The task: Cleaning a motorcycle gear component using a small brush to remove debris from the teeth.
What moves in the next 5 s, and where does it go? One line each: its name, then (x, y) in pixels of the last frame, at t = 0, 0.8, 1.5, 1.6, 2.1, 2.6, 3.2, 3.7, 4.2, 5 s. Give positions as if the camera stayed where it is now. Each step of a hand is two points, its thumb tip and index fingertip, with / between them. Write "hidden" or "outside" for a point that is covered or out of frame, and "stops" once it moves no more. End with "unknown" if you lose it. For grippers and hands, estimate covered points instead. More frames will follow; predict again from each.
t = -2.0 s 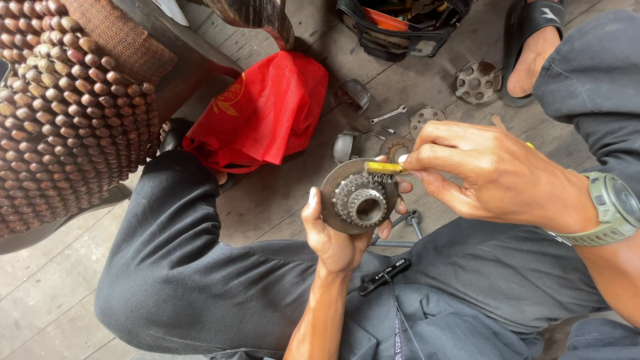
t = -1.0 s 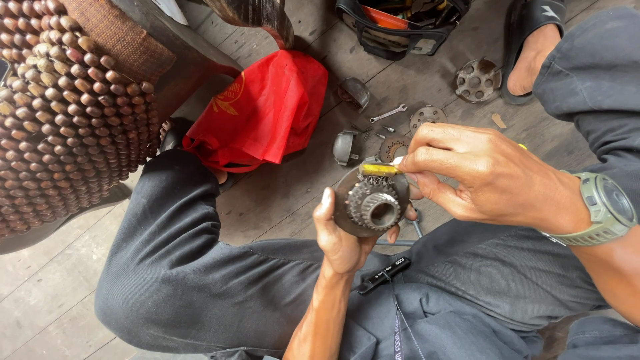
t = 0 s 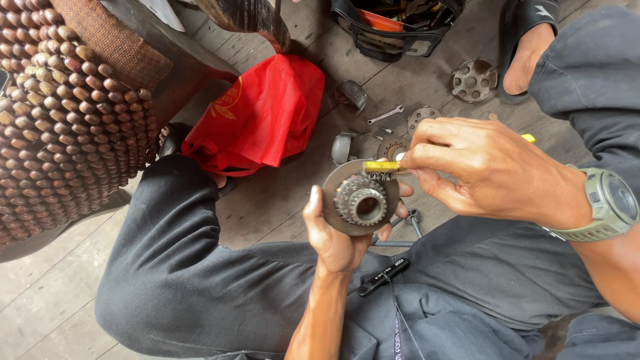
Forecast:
round metal clutch gear: (360, 198) (359, 198) (364, 197) (362, 197) (372, 200) (372, 201) (377, 202) (380, 205) (380, 207) (387, 209)
small yellow wire brush: (388, 166) (388, 165) (385, 165) (388, 166) (377, 175) (381, 171) (378, 179) (378, 181) (387, 171) (387, 188)
left hand: (317, 184)/(379, 162) (315, 184)/(380, 159) (321, 183)/(380, 162) (319, 184)/(381, 160) (329, 183)/(386, 166) (332, 182)/(389, 163) (338, 183)/(394, 168) (333, 181)/(395, 172) (337, 181)/(401, 170) (347, 182)/(408, 179)
right hand: (421, 175)/(412, 165) (416, 176)/(417, 168) (412, 173)/(406, 167) (413, 172)/(408, 167) (407, 177)/(398, 176) (411, 169)/(403, 171) (409, 176)/(401, 178) (412, 180)/(400, 182) (420, 172)/(413, 177) (420, 181)/(413, 188)

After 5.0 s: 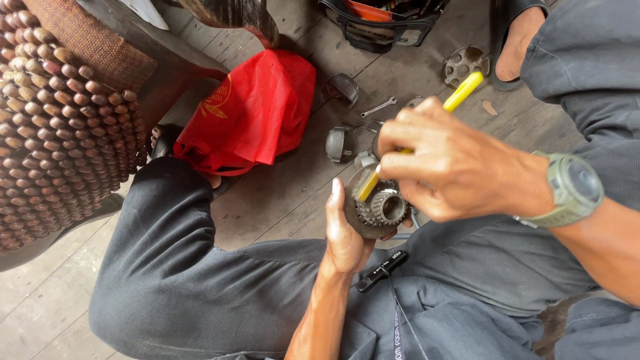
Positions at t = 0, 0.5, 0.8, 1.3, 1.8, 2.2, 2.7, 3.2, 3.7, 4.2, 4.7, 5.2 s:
round metal clutch gear: (376, 203) (381, 205) (382, 205) (382, 207) (374, 205) (376, 204) (379, 209) stops
small yellow wire brush: (372, 181) (372, 187) (368, 197) (377, 179) (379, 157) (376, 166) (375, 182) (369, 202) (374, 188) (370, 208) (371, 198) (376, 188)
left hand: (334, 179)/(395, 171) (340, 179)/(396, 176) (339, 179)/(395, 176) (340, 179)/(400, 176) (330, 178)/(397, 167) (332, 178)/(397, 161) (331, 176)/(410, 187) (338, 180)/(406, 189) (339, 180)/(407, 190) (340, 181)/(408, 201) (342, 181)/(408, 200) (340, 180)/(408, 189)
right hand: (405, 172)/(398, 180) (403, 179)/(396, 184) (400, 183)/(393, 190) (409, 174)/(400, 180) (416, 150)/(402, 158) (414, 157)/(400, 166) (408, 171)/(392, 181) (401, 187)/(387, 193) (403, 183)/(391, 188) (404, 192)/(390, 199) (402, 185)/(393, 192) (407, 178)/(394, 183)

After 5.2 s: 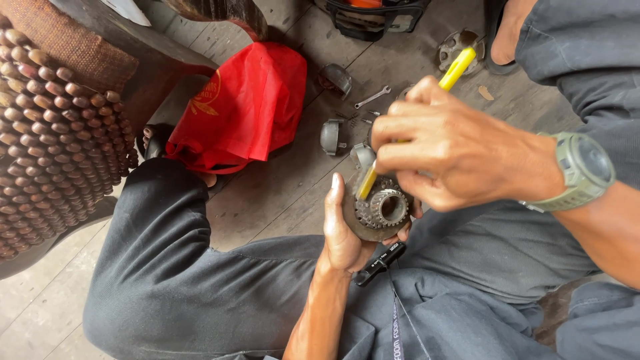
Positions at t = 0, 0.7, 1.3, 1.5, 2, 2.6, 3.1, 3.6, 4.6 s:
round metal clutch gear: (378, 204) (373, 202) (360, 190) (363, 191) (351, 188) (352, 189) (339, 185) (343, 186) (328, 179)
small yellow wire brush: (370, 180) (369, 169) (366, 159) (360, 163) (361, 156) (355, 160) (360, 155) (354, 157) (344, 150)
left hand: (334, 173)/(405, 180) (329, 172)/(399, 172) (315, 173)/(378, 153) (309, 172)/(377, 158) (303, 172)/(368, 147) (304, 173)/(366, 143) (293, 174)/(352, 139) (294, 173)/(353, 138) (280, 179)/(329, 143)
right hand: (402, 169)/(389, 175) (399, 160)/(391, 165) (399, 160)/(387, 155) (394, 163)/(381, 157) (393, 164)/(384, 154) (388, 168)/(369, 157) (392, 161)/(377, 156) (387, 167)/(374, 159) (387, 166)/(359, 149)

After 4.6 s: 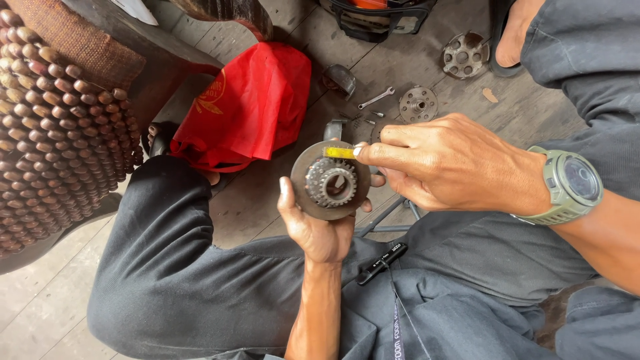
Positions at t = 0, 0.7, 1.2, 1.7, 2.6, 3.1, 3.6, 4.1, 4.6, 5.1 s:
round metal clutch gear: (330, 181) (330, 179) (325, 179) (325, 177) (338, 180) (321, 178) (315, 177) (329, 180) (338, 181) (323, 179)
left hand: (282, 180)/(332, 146) (295, 185)/(328, 145) (324, 193)/(325, 144) (336, 193)/(323, 146) (346, 195)/(337, 147) (331, 194)/(319, 146) (326, 194)/(311, 146) (339, 196)/(328, 148) (347, 198)/(338, 149) (335, 197)/(324, 147)

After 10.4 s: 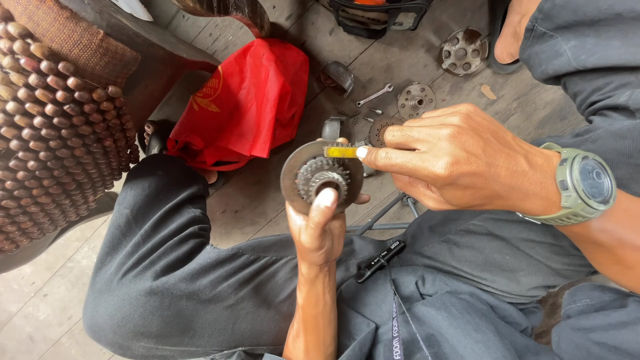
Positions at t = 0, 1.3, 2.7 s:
round metal clutch gear: (321, 178) (327, 181) (338, 182)
left hand: (333, 198)/(320, 146) (341, 201)/(326, 149) (354, 203)/(342, 154)

